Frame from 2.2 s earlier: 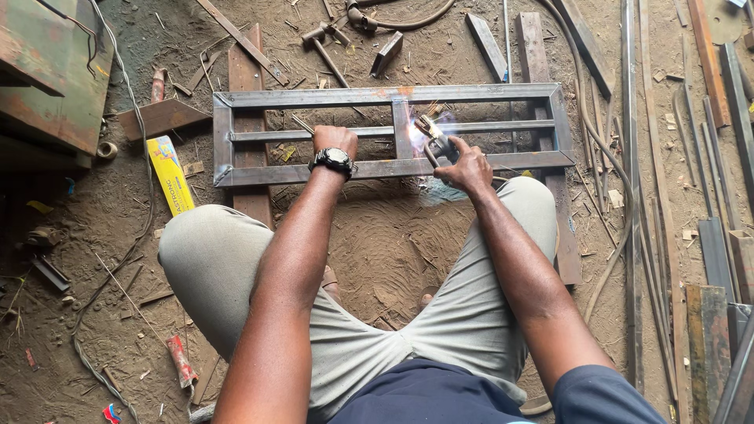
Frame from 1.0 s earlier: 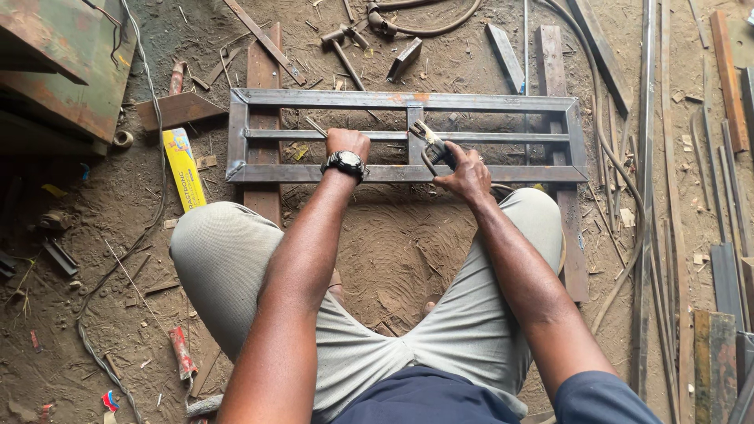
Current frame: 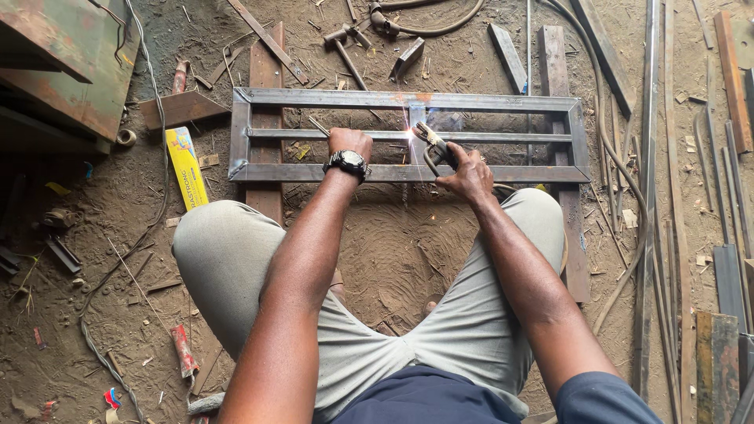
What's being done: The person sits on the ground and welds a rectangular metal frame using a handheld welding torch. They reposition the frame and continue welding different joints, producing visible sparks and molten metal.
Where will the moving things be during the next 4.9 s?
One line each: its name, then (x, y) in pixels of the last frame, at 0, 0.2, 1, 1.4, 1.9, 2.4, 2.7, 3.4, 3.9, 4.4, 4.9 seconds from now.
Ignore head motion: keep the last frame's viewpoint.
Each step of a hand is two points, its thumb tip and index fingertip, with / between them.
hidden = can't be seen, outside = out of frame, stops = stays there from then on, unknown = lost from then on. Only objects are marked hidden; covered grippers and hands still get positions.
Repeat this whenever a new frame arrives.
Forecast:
welding electrode holder with cable: (434, 144) (427, 146) (425, 144) (425, 135) (432, 115) (432, 98) (440, 102) (444, 92) (421, 62) (419, 40) (445, 62)
bunch of thin welding rods: (322, 128) (315, 130) (313, 129) (313, 119) (321, 97) (321, 79) (326, 83) (327, 75) (308, 40) (305, 17) (316, 35)
left hand: (360, 146)/(357, 152) (354, 152)/(346, 156) (356, 149)/(347, 156) (355, 137)/(348, 144) (362, 115)/(354, 122) (367, 102)/(356, 108) (367, 101)/(363, 106) (370, 97)/(359, 102) (354, 57)/(345, 65) (350, 34)/(341, 45) (362, 48)/(358, 60)
right hand: (435, 184)/(446, 144) (428, 185)/(439, 143) (430, 186)/(440, 145) (431, 176)/(439, 136) (436, 154)/(445, 114) (437, 140)/(446, 100) (441, 135)/(447, 98) (447, 132)/(456, 90) (428, 100)/(438, 59) (423, 81)/(432, 39) (449, 103)/(461, 58)

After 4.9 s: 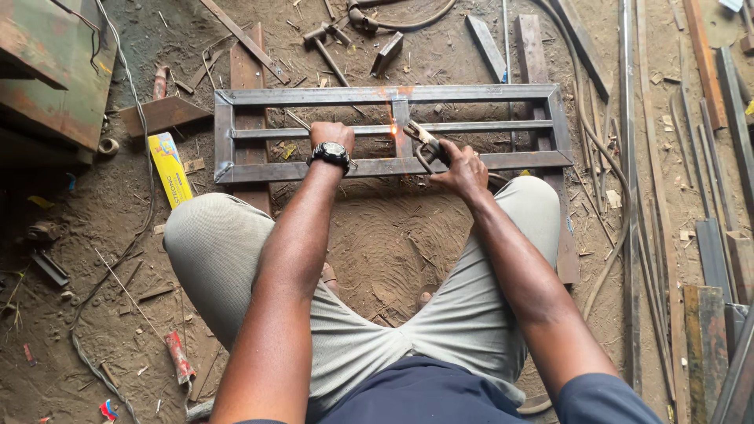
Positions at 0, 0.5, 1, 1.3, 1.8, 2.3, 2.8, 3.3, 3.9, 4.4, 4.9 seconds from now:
welding electrode holder with cable: (425, 141) (425, 189) (415, 204) (411, 209) (403, 218) (401, 225) (405, 222) (404, 218) (402, 221) (400, 218) (402, 213)
bunch of thin welding rods: (302, 122) (306, 152) (304, 172) (304, 176) (297, 185) (297, 197) (300, 195) (298, 191) (295, 195) (292, 191) (294, 186)
left hand: (346, 132)/(343, 142) (346, 169)/(337, 174) (342, 186)/(335, 190) (341, 189)/(338, 191) (335, 196)/(333, 200) (334, 208)/(330, 211) (337, 206)/(332, 209) (336, 203)/(331, 207) (334, 207)/(327, 210) (330, 204)/(323, 207) (333, 196)/(329, 200)
right hand: (431, 179)/(441, 137) (427, 227)/(439, 187) (418, 238)/(427, 201) (412, 243)/(423, 206) (404, 252)/(414, 215) (404, 260)/(414, 223) (407, 255)/(417, 219) (407, 251)/(415, 216) (404, 253)/(414, 218) (401, 249)/(411, 215) (403, 244)/(414, 210)

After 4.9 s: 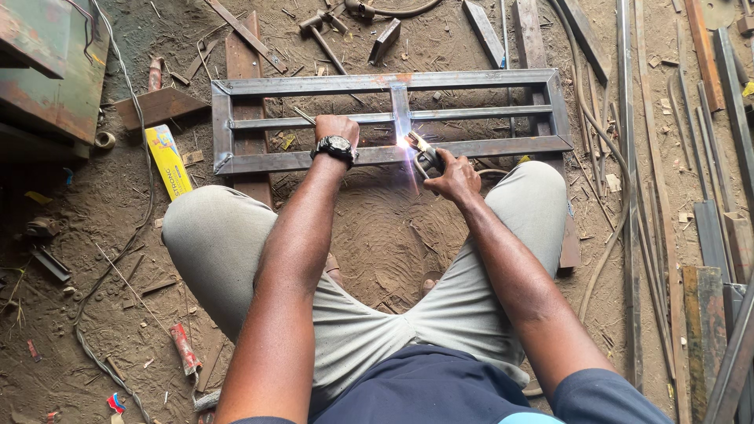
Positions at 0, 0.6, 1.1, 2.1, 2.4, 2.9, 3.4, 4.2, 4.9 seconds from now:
welding electrode holder with cable: (425, 153) (429, 157) (429, 155) (428, 149) (430, 153) (432, 152) (435, 154) (505, 91) (487, 120)
bunch of thin welding rods: (307, 118) (311, 121) (309, 119) (307, 113) (307, 115) (309, 115) (312, 115) (319, 113) (414, 127)
left hand: (351, 130)/(346, 136) (354, 138)/(346, 143) (351, 134)/(346, 139) (349, 128)/(344, 133) (350, 130)/(346, 135) (351, 130)/(346, 136) (355, 128)/(351, 135) (361, 127)/(358, 132) (401, 121)/(405, 121)
right hand: (426, 187)/(438, 150) (431, 189)/(442, 154) (429, 187)/(442, 153) (426, 179)/(442, 147) (428, 181)/(444, 149) (431, 182)/(445, 150) (433, 181)/(450, 149) (495, 113)/(518, 89) (500, 150)/(514, 128)

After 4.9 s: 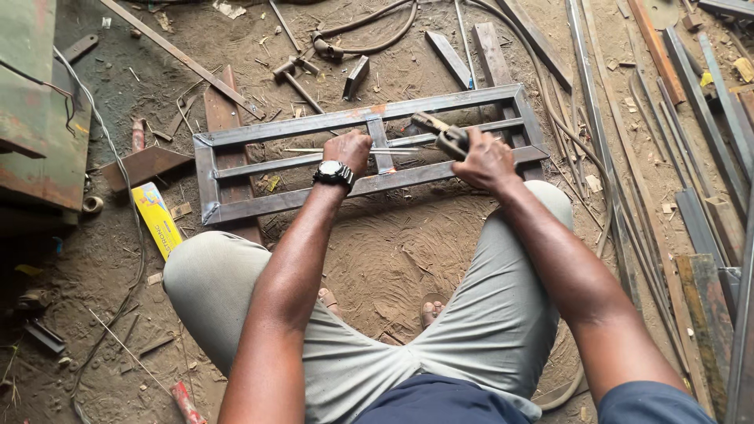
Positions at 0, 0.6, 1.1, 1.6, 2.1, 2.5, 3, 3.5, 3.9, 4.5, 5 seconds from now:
welding electrode holder with cable: (445, 135) (453, 119) (457, 112) (460, 112) (468, 114) (555, 105) (689, 119) (740, 88) (633, 142) (586, 127) (592, 130)
bunch of thin welding rods: (375, 151) (375, 101) (382, 91) (386, 85) (394, 84) (432, 76) (518, 39) (485, 87) (466, 115) hidden hidden
left hand: (360, 147)/(365, 146) (350, 122)/(347, 119) (354, 111)/(352, 107) (353, 102)/(351, 97) (361, 98)/(357, 91) (411, 84)/(388, 79) (500, 49)/(474, 32) (424, 96)/(417, 85) (432, 100)/(427, 107) (443, 68)/(432, 68) (465, 91)/(454, 88)
right hand: (462, 163)/(473, 139) (463, 149)/(471, 136) (466, 145)/(469, 136) (469, 144)/(470, 132) (470, 146)/(474, 124) (555, 135)/(559, 107) (666, 173)/(702, 112) (698, 146)/outside (590, 167)/(661, 157) (543, 153)/(603, 140) (554, 156)/(595, 149)

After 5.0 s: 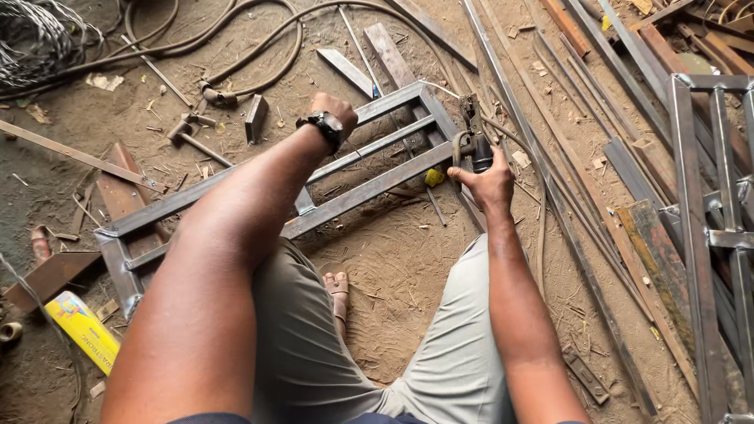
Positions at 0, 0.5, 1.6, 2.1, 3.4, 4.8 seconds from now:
left hand: (347, 126)/(336, 125) (341, 127)/(327, 121) (346, 115)/(329, 121) (349, 118)/(334, 121) (355, 126)/(348, 122) (355, 126)/(352, 122)
right hand: (448, 170)/(485, 152) (450, 174)/(488, 149) (442, 157)/(489, 117) (446, 158)/(491, 122) (451, 169)/(494, 124) (445, 157)/(489, 119)

